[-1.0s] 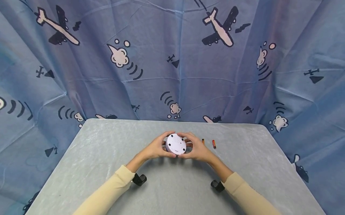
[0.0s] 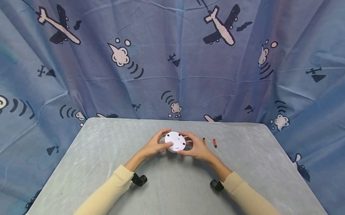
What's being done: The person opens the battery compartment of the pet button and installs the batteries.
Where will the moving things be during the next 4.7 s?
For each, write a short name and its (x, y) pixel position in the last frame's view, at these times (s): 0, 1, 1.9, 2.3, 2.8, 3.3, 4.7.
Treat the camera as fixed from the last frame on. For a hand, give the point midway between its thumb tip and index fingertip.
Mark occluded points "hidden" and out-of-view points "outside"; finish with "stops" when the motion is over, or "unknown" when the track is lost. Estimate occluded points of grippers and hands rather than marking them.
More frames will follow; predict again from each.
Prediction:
blue and white pet button: (175, 142) (174, 145) (172, 145) (172, 146) (171, 147) (172, 148) (171, 152)
white battery cover: (178, 145) (177, 148) (176, 149) (176, 150) (175, 150) (176, 151) (175, 155)
left hand: (178, 137) (179, 144) (180, 145) (180, 146) (179, 146) (179, 147) (175, 151)
right hand: (183, 142) (181, 148) (181, 148) (181, 149) (182, 150) (182, 150) (182, 155)

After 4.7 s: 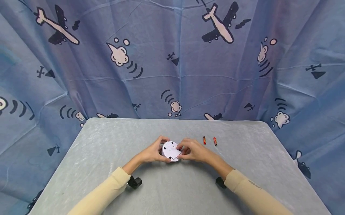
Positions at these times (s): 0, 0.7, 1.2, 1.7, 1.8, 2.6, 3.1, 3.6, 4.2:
white battery cover: (176, 153) (175, 152) (175, 152) (176, 152) (176, 152) (201, 152) (214, 157) stops
right hand: (183, 154) (183, 152) (182, 153) (182, 153) (182, 153) (206, 153) (220, 158) (220, 148) (210, 140)

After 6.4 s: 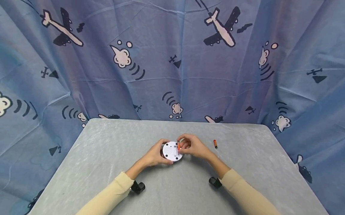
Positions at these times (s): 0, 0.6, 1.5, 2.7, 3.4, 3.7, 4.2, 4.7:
orange and black battery: (178, 145) (176, 148) (176, 149) (177, 151) (177, 151) (177, 152) (175, 148) (174, 151)
right hand: (184, 146) (180, 149) (182, 149) (184, 150) (185, 150) (184, 151) (185, 150) (217, 142)

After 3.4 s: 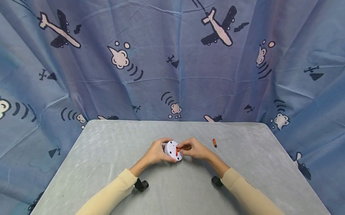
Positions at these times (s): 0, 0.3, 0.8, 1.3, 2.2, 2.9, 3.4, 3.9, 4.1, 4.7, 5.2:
orange and black battery: (215, 143) (215, 143) (215, 143) (215, 143) (215, 143) (213, 143) (206, 144) (195, 145) (188, 146) (176, 151) (176, 152)
right hand: (184, 150) (183, 151) (185, 149) (217, 141) (220, 144) (218, 144) (211, 145) (200, 145) (194, 147) (182, 153) (182, 153)

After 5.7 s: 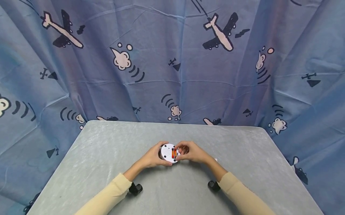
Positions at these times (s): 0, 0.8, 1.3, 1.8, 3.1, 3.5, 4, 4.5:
right hand: (182, 154) (181, 153) (181, 152) (182, 152) (224, 160) (222, 164) (220, 165) (219, 162)

